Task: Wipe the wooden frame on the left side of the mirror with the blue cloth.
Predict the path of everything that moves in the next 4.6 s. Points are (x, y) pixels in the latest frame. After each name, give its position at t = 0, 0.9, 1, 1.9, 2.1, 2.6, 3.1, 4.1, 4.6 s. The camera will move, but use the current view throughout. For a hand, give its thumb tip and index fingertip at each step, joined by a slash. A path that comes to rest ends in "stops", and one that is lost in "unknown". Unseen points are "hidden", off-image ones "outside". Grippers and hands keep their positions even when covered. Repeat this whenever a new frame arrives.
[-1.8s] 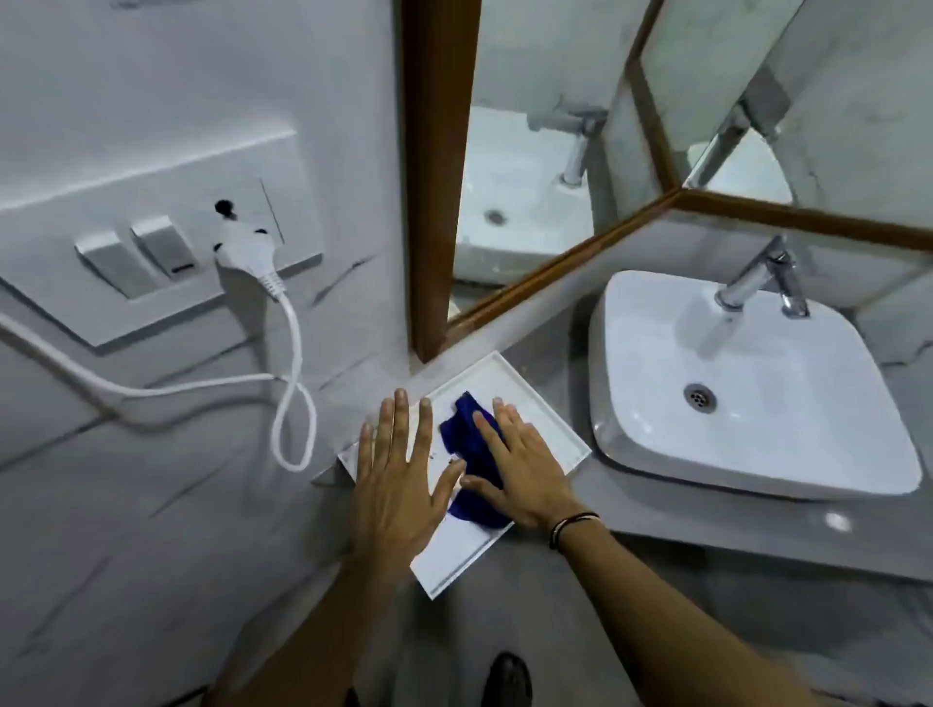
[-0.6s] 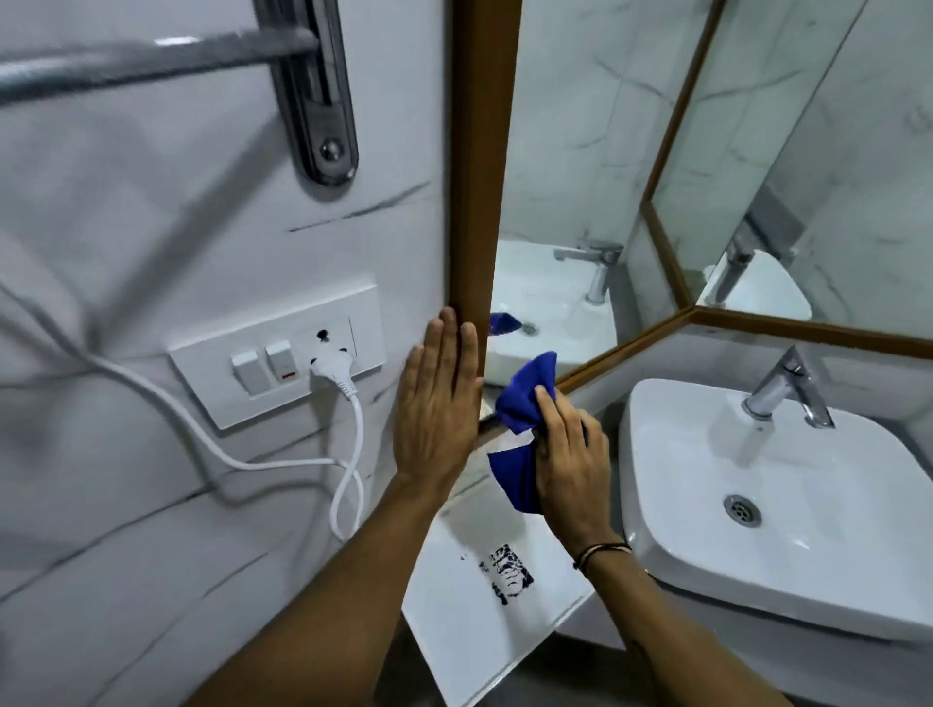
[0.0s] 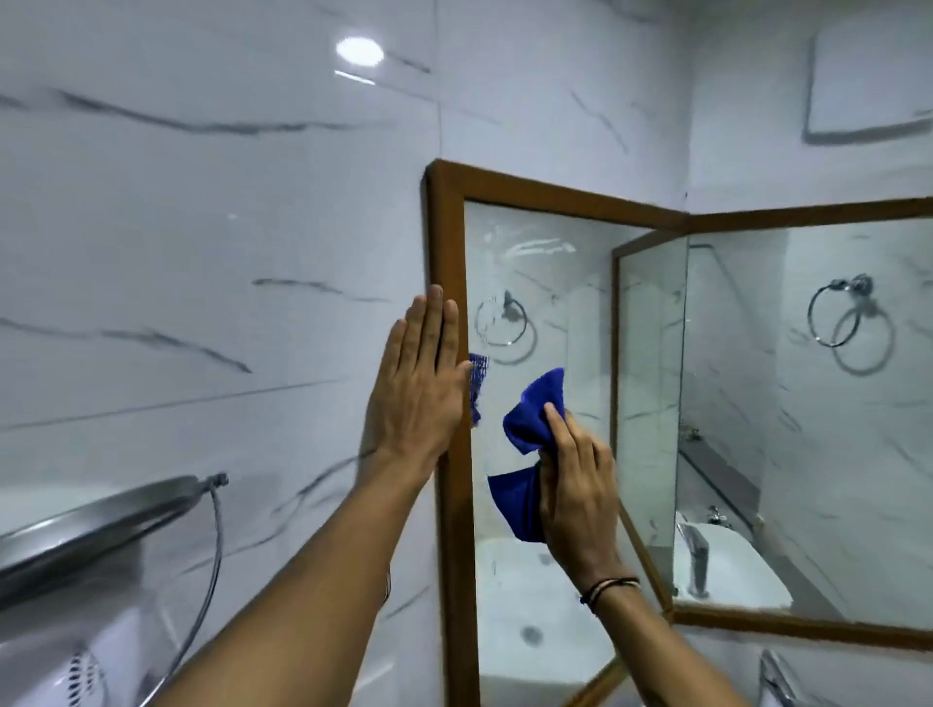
blue cloth: (531, 455) (526, 247) (501, 252) (475, 290) (477, 308) (475, 268) (474, 361) (477, 424) (478, 399)
left hand: (465, 356)/(440, 299) (463, 182)/(465, 132) (465, 175)/(470, 130) (455, 170)/(470, 120) (454, 177)/(471, 120) (454, 170)/(470, 115) (456, 172)/(468, 119) (475, 239)/(466, 179) (483, 278)/(461, 222)
right hand: (551, 451)/(560, 411) (535, 229)/(549, 215) (513, 234)/(527, 206) (479, 308)/(484, 257) (476, 294)/(483, 241) (472, 265)/(488, 215) (465, 345)/(473, 297) (470, 396)/(480, 351) (476, 409)/(485, 368)

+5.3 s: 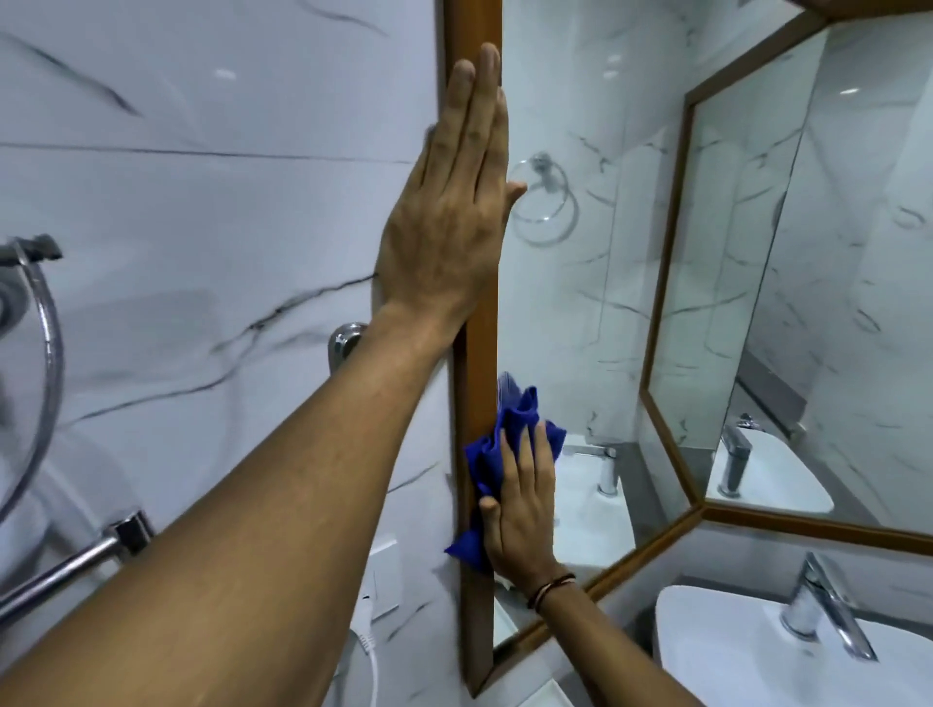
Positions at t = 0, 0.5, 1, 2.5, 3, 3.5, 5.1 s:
blue cloth: (504, 469) (504, 219) outside (504, 527) (531, 576) (554, 573) (520, 392)
left hand: (519, 164)/(480, 81) outside outside (489, 319)/(467, 262) (502, 434)/(472, 393) (506, 437)/(472, 395) (483, 339)/(471, 279)
right hand: (490, 452)/(509, 394) (489, 213)/(507, 148) outside (493, 535)/(513, 487) (555, 566)/(575, 560) (574, 566)/(589, 561) (502, 410)/(515, 361)

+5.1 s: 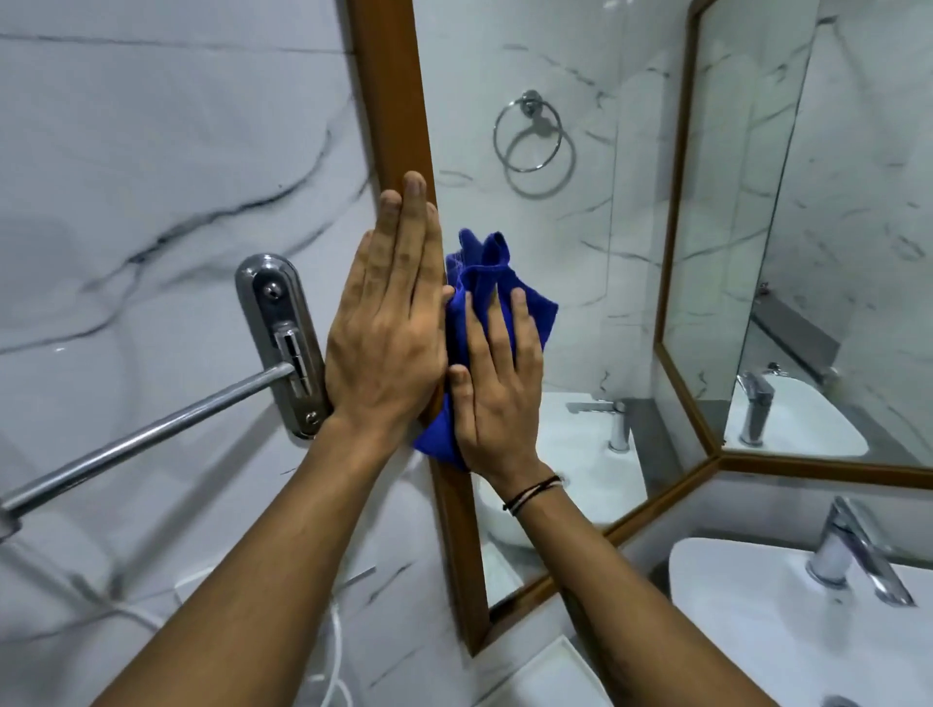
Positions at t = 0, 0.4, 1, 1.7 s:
blue cloth: (484, 335) (485, 405) (485, 496) outside

